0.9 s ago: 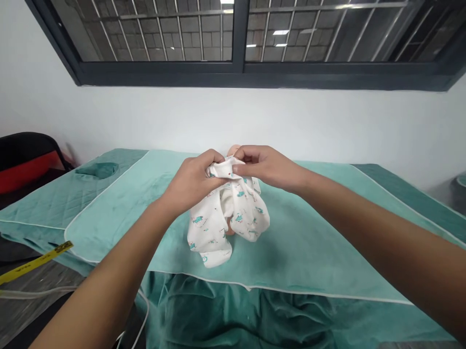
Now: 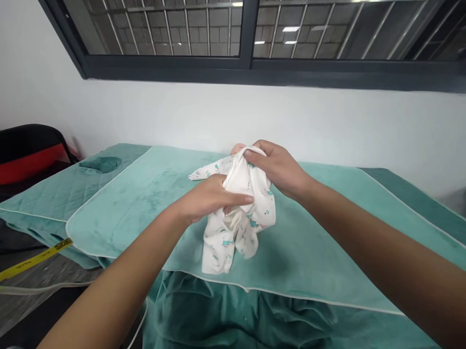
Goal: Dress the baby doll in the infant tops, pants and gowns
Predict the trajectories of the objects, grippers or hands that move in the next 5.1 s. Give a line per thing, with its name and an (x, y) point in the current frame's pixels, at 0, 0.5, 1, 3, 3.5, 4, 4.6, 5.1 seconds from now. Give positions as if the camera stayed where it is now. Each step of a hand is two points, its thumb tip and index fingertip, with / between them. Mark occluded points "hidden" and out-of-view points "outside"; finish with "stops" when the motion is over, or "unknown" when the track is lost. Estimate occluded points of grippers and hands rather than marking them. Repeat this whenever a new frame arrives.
white printed baby pants: (239, 213) (229, 215) (222, 212) (222, 223) (214, 212) (223, 218) (232, 234) (239, 244)
left hand: (253, 196)/(245, 197) (245, 197)/(251, 198) (232, 186)/(234, 183) (229, 213)/(230, 196) (213, 197)/(216, 188) (237, 211)/(233, 212) (247, 233)/(249, 231) (248, 233)/(254, 228)
right hand: (244, 151)/(255, 160) (241, 179)/(235, 183) (231, 194)/(223, 187) unknown

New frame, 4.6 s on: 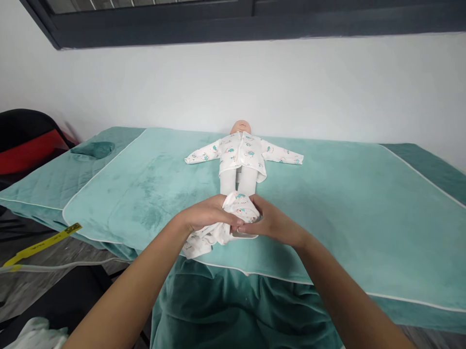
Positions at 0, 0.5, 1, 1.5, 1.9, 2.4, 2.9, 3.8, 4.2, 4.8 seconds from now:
white printed baby pants: (227, 225) (236, 234) (238, 230) (241, 230) (240, 225) (233, 211) (225, 210) (234, 234) (232, 222) (233, 214)
left hand: (244, 224)/(247, 221) (246, 222)/(253, 216) (251, 213)/(251, 208) (248, 212)/(248, 206) (256, 211)/(256, 200) (243, 192)/(241, 188) (227, 196)/(223, 187) (245, 231)/(255, 215) (224, 195)/(218, 194) (228, 199)/(232, 198)
right hand: (238, 227)/(238, 205) (254, 225)/(248, 218) (249, 215)/(252, 212) (251, 214)/(249, 206) (263, 209)/(252, 199) (256, 201)/(258, 194) (262, 199)/(262, 193) (247, 189)/(245, 185) (244, 212)/(239, 203) (235, 188)/(236, 187)

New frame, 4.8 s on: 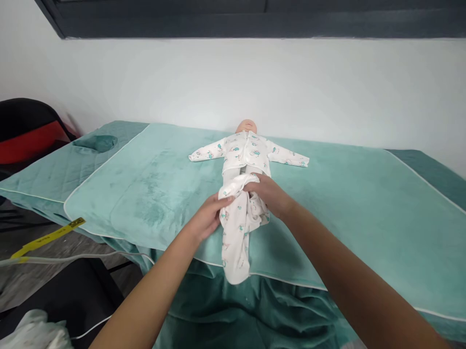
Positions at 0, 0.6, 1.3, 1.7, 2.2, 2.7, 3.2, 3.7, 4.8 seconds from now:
white printed baby pants: (240, 215) (242, 218) (236, 214) (237, 211) (240, 214) (231, 216) (232, 222) (234, 219) (233, 210)
left hand: (235, 199)/(239, 198) (238, 203)/(241, 198) (231, 194)/(236, 191) (232, 195)/(236, 191) (237, 219)/(223, 181) (229, 215)/(224, 199) (232, 222)/(226, 210) (231, 214)/(224, 202) (219, 201)/(218, 190)
right hand: (243, 189)/(243, 187) (233, 186)/(231, 188) (228, 199)/(226, 198) (235, 199)/(228, 195) (230, 204)/(225, 192) (229, 222)/(227, 210) (236, 210)/(236, 208) (232, 206)/(235, 205) (236, 204)/(237, 202)

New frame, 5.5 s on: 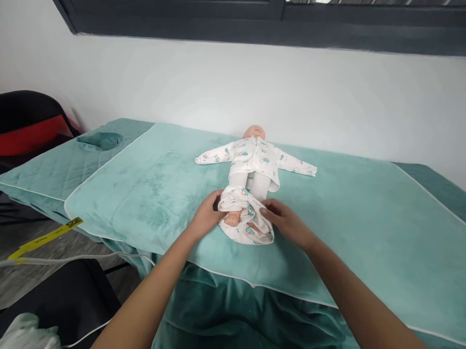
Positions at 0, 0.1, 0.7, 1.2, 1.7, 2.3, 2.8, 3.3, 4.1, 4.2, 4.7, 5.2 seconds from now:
white printed baby pants: (246, 214) (246, 214) (248, 211) (248, 206) (247, 202) (249, 205) (251, 207) (251, 207) (249, 218) (250, 212) (249, 198) (256, 197)
left hand: (226, 210)/(227, 192) (223, 211)/(226, 191) (246, 234)/(246, 213) (242, 223)/(251, 208) (240, 222)/(247, 208) (234, 222)/(236, 213) (247, 177)/(247, 167) (208, 169)/(205, 168) (231, 208)/(232, 208) (231, 197)/(230, 199) (233, 176)/(236, 173) (241, 159)/(243, 162)
right hand: (260, 210)/(259, 213) (266, 215)/(262, 217) (266, 217)/(265, 213) (267, 214)/(266, 213) (268, 207)/(266, 205) (275, 192)/(272, 196) (258, 173)/(257, 170) (304, 180)/(310, 182) (269, 228)/(268, 222) (266, 212)/(273, 211) (267, 179)/(266, 170) (270, 164)/(267, 159)

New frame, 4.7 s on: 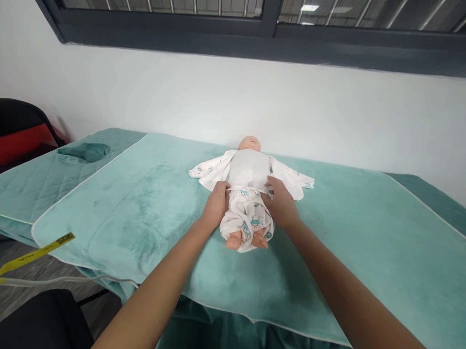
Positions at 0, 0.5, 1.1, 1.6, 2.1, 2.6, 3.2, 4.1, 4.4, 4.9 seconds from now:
white printed baby pants: (246, 215) (254, 213) (255, 218) (250, 218) (250, 213) (251, 214) (250, 218) (250, 210) (249, 204) (250, 206)
left hand: (229, 192)/(231, 188) (237, 173)/(239, 177) (235, 208)/(235, 202) (230, 202)/(224, 200) (232, 196)/(229, 188) (231, 193)/(230, 188) (239, 201)/(238, 198) (238, 173)/(235, 175) (234, 161)/(231, 165) (235, 162)/(233, 166)
right hand: (265, 195)/(264, 185) (267, 179)/(264, 173) (267, 191)/(271, 195) (268, 211)/(273, 198) (272, 195)/(275, 192) (276, 191)/(276, 189) (271, 195)/(271, 191) (268, 170)/(267, 175) (264, 162)/(264, 168) (264, 161)/(268, 164)

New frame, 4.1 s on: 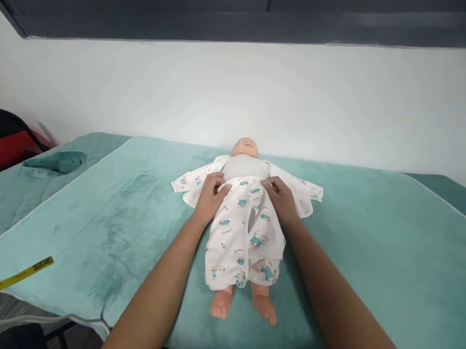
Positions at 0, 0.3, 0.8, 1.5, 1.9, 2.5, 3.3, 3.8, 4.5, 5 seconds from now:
white printed baby pants: (245, 231) (244, 222) (245, 222) (247, 223) (248, 226) (248, 231) (250, 221) (248, 217) (248, 219) (244, 221)
baby doll: (245, 199) (244, 196) (245, 193) (246, 195) (247, 196) (247, 200) (248, 191) (247, 187) (247, 191) (245, 194)
left hand: (228, 187)/(224, 189) (224, 171)/(220, 176) (225, 171)/(223, 176) (221, 198)/(222, 192) (221, 197)/(221, 193) (225, 207)/(221, 210) (224, 192)/(222, 197) unknown
right hand: (265, 183)/(264, 188) (260, 172)/(261, 179) (260, 170)/(266, 172) (270, 192)/(269, 193) (272, 189)/(272, 194) (267, 196)/(274, 201) (267, 205)/(260, 198) (267, 188)/(262, 189) (268, 186)/(269, 187) (266, 185)/(269, 185)

